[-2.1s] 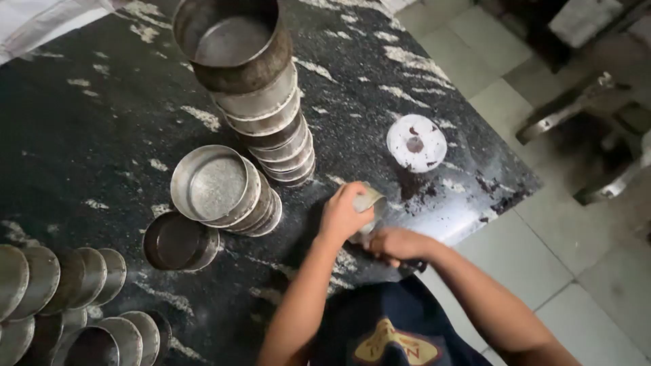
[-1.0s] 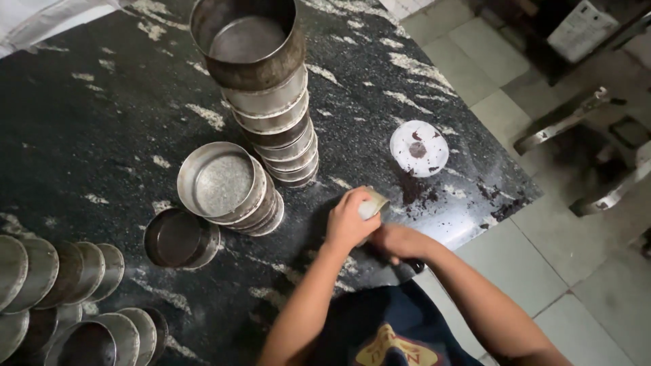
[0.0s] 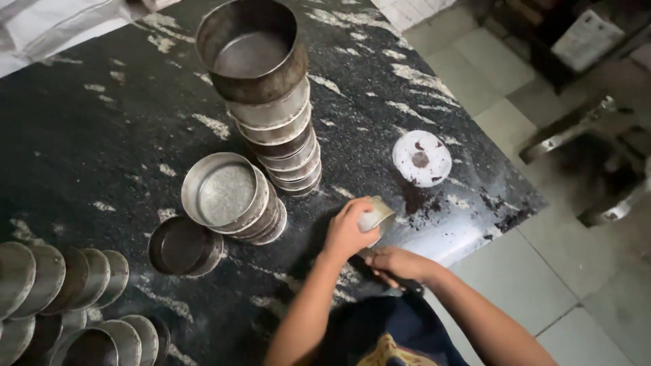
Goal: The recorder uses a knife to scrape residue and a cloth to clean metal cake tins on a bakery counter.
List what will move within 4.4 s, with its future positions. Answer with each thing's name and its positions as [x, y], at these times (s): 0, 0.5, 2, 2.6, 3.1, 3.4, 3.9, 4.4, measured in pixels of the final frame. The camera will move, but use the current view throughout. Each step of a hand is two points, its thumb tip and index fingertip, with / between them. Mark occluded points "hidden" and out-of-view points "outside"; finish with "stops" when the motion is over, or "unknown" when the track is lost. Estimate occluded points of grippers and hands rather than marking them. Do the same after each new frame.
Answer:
small round metal cake tin: [374, 219] [369, 224] [376, 223] [370, 227] [374, 224] [371, 224] [371, 222] [366, 228]
black-handled knife: [387, 272] [391, 232] [388, 272] [400, 256] [376, 276] [382, 274] [392, 271] [387, 239]
left hand: [376, 227]/[369, 207] [375, 235]/[363, 211] [376, 235]/[369, 214] [380, 238]/[365, 217] [379, 233]/[368, 213] [375, 230]/[364, 213] [375, 232]/[364, 212] [374, 236]/[360, 218]
right hand: [368, 261]/[378, 273] [392, 237]/[398, 236] [374, 261]/[376, 269] [385, 239]/[390, 244] [365, 267]/[369, 279] [380, 258]/[383, 258] [373, 266]/[378, 275] [381, 238]/[388, 242]

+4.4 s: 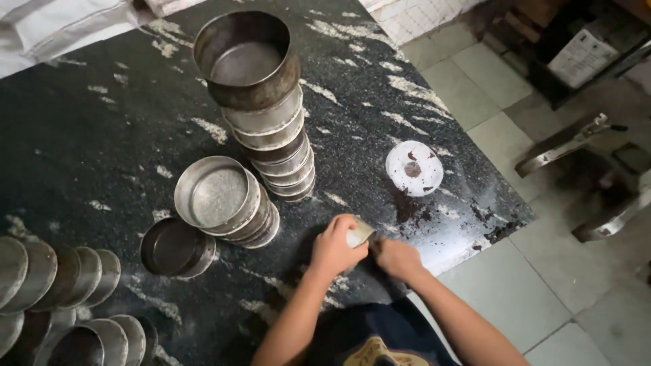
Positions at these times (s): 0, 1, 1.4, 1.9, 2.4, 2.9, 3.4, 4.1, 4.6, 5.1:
black-handled knife: [378, 247] [387, 270] [379, 253] [377, 274] [373, 279] [380, 251] [390, 273] [386, 255] [377, 285] [383, 242]
right hand: [373, 246]/[379, 250] [361, 257]/[363, 259] [371, 256]/[375, 259] [370, 275]/[369, 274] [360, 276]/[363, 283] [378, 257]/[377, 256] [374, 259]/[379, 262] [376, 251]/[381, 255] [353, 277]/[360, 287] [376, 244]/[384, 245]

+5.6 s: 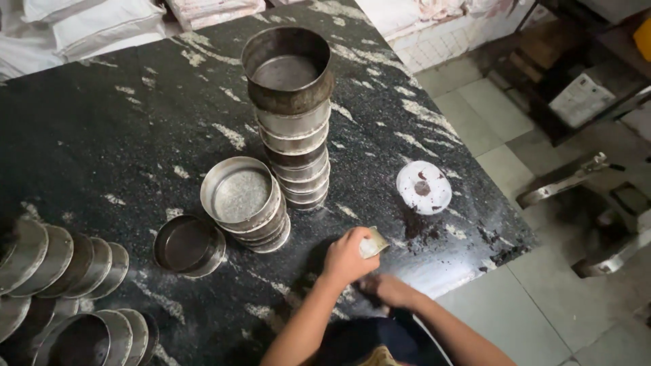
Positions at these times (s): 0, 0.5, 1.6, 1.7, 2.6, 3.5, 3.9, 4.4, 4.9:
black-handled knife: [382, 295] [397, 285] [389, 263] [390, 288] [384, 296] [392, 265] [393, 288] [375, 301] [393, 285]
right hand: [364, 285]/[371, 294] [377, 287]/[379, 283] [383, 269]/[391, 275] [377, 279]/[380, 281] [365, 286]/[369, 298] [389, 266]/[395, 269] [378, 278]/[382, 285] [361, 295]/[365, 302] [380, 279]/[383, 281]

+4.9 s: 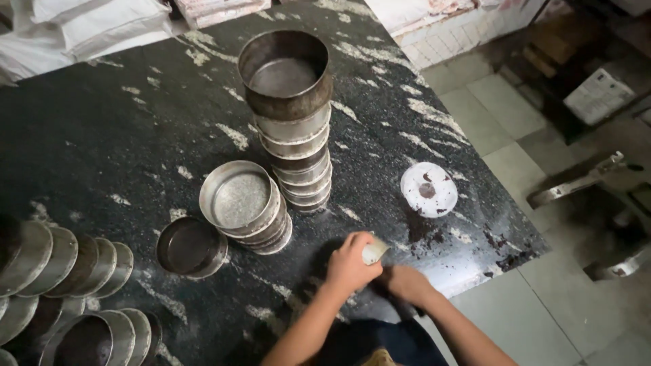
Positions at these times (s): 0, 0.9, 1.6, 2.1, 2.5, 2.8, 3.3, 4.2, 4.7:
black-handled knife: [395, 287] [377, 303] [386, 306] [393, 269] [391, 269] [394, 265] [387, 305] [395, 295] [390, 290]
right hand: [381, 280]/[384, 283] [363, 299]/[372, 311] [365, 294]/[375, 308] [387, 264]/[389, 266] [381, 276]/[386, 281] [388, 263]/[395, 272] [369, 295]/[373, 307] [375, 281]/[380, 286] [384, 288]/[385, 288]

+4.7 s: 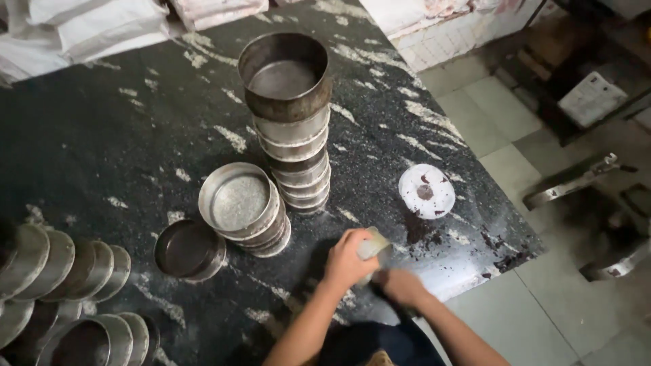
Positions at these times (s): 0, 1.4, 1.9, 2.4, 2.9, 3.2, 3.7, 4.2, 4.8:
small round metal cake tin: [372, 252] [376, 252] [374, 255] [370, 245] [362, 237] [365, 220] [363, 215] [365, 217] [359, 217]
black-handled knife: [387, 288] [393, 291] [385, 303] [382, 274] [405, 305] [405, 294] [392, 285] [402, 247] [391, 277]
left hand: [375, 255]/[368, 235] [377, 259]/[372, 237] [374, 260]/[369, 240] [371, 241]/[360, 226] [357, 231]/[345, 219] [366, 236]/[352, 215] [362, 230]/[350, 211] [362, 234]/[356, 216] [358, 237]/[352, 220]
right hand: [380, 285]/[381, 286] [380, 292]/[385, 292] [367, 298]/[358, 296] [380, 289]/[381, 261] [424, 321]/[401, 299] [407, 307]/[399, 287] [387, 290]/[383, 265] [400, 255]/[404, 243] [396, 286]/[395, 277]

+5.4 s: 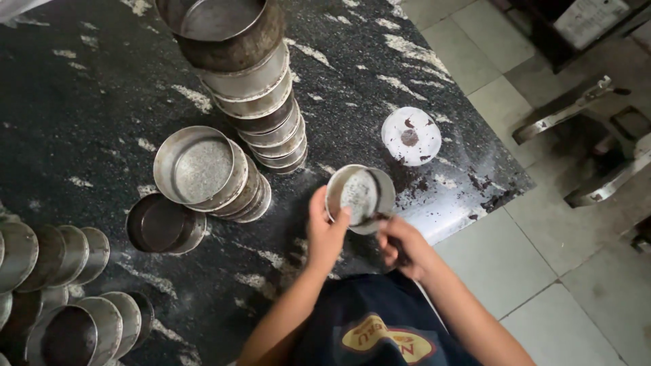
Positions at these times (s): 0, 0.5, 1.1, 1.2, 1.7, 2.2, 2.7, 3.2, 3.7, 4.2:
small round metal cake tin: [360, 198] [361, 209] [352, 235] [351, 240] [354, 240] [354, 234] [355, 222] [350, 223] [347, 223] [353, 223]
black-handled knife: [378, 220] [385, 216] [364, 256] [362, 255] [370, 251] [372, 244] [385, 235] stops
left hand: [346, 210]/[329, 188] [349, 220]/[338, 195] [350, 226]/[348, 202] [351, 226]/[347, 194] [351, 234]/[345, 202] [350, 236]/[342, 199] [350, 235]/[341, 197] [346, 234]/[335, 203] [347, 234]/[335, 204] [350, 235]/[342, 206]
right hand: [384, 224]/[386, 229] [386, 233]/[375, 199] [367, 269]/[349, 229] [367, 269]/[347, 229] [373, 268]/[356, 228] [376, 262]/[363, 222] [385, 250]/[378, 208] [384, 248]/[377, 215] [384, 245]/[370, 215] [385, 247]/[376, 215]

